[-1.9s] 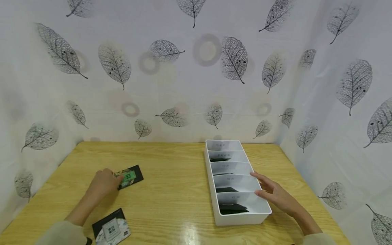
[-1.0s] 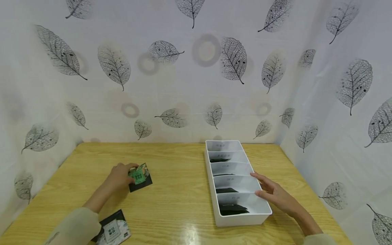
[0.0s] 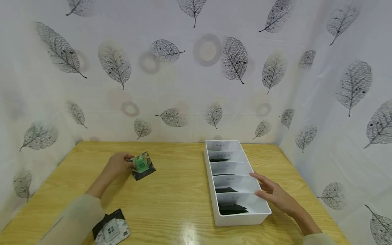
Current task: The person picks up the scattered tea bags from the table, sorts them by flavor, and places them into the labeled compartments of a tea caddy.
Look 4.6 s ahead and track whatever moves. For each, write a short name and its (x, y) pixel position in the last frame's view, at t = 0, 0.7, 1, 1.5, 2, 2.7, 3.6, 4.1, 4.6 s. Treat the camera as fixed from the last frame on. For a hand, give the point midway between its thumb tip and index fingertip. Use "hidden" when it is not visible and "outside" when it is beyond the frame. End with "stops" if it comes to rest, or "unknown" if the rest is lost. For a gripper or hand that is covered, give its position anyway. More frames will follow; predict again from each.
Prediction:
green and black tea bag: (142, 165) (172, 154) (183, 147) (202, 140) (214, 135) (219, 150) stops
left hand: (134, 162) (164, 146) (175, 141) (194, 135) (206, 132) (213, 150) (210, 150) (203, 150) (184, 157)

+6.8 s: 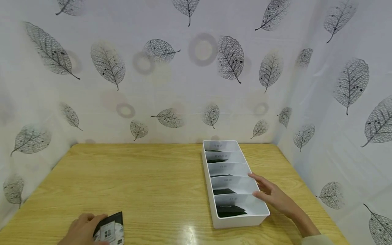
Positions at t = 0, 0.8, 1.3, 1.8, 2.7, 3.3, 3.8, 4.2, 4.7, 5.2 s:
gray and black tea bag: (108, 232) (140, 199) (145, 190) (147, 187) (148, 187) (146, 186) (138, 186) (144, 178) (165, 170) (191, 164)
left hand: (107, 231) (140, 195) (142, 189) (141, 192) (153, 180) (150, 181) (142, 175) (143, 168) (161, 161) (184, 156)

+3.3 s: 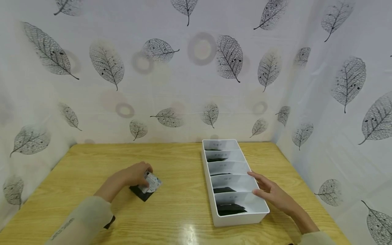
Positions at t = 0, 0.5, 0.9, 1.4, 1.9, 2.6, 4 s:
gray and black tea bag: (146, 186) (138, 186) (144, 177) (165, 170) (191, 164) (213, 159) (220, 173)
left hand: (150, 180) (142, 174) (143, 167) (161, 160) (184, 155) (206, 151) (215, 174)

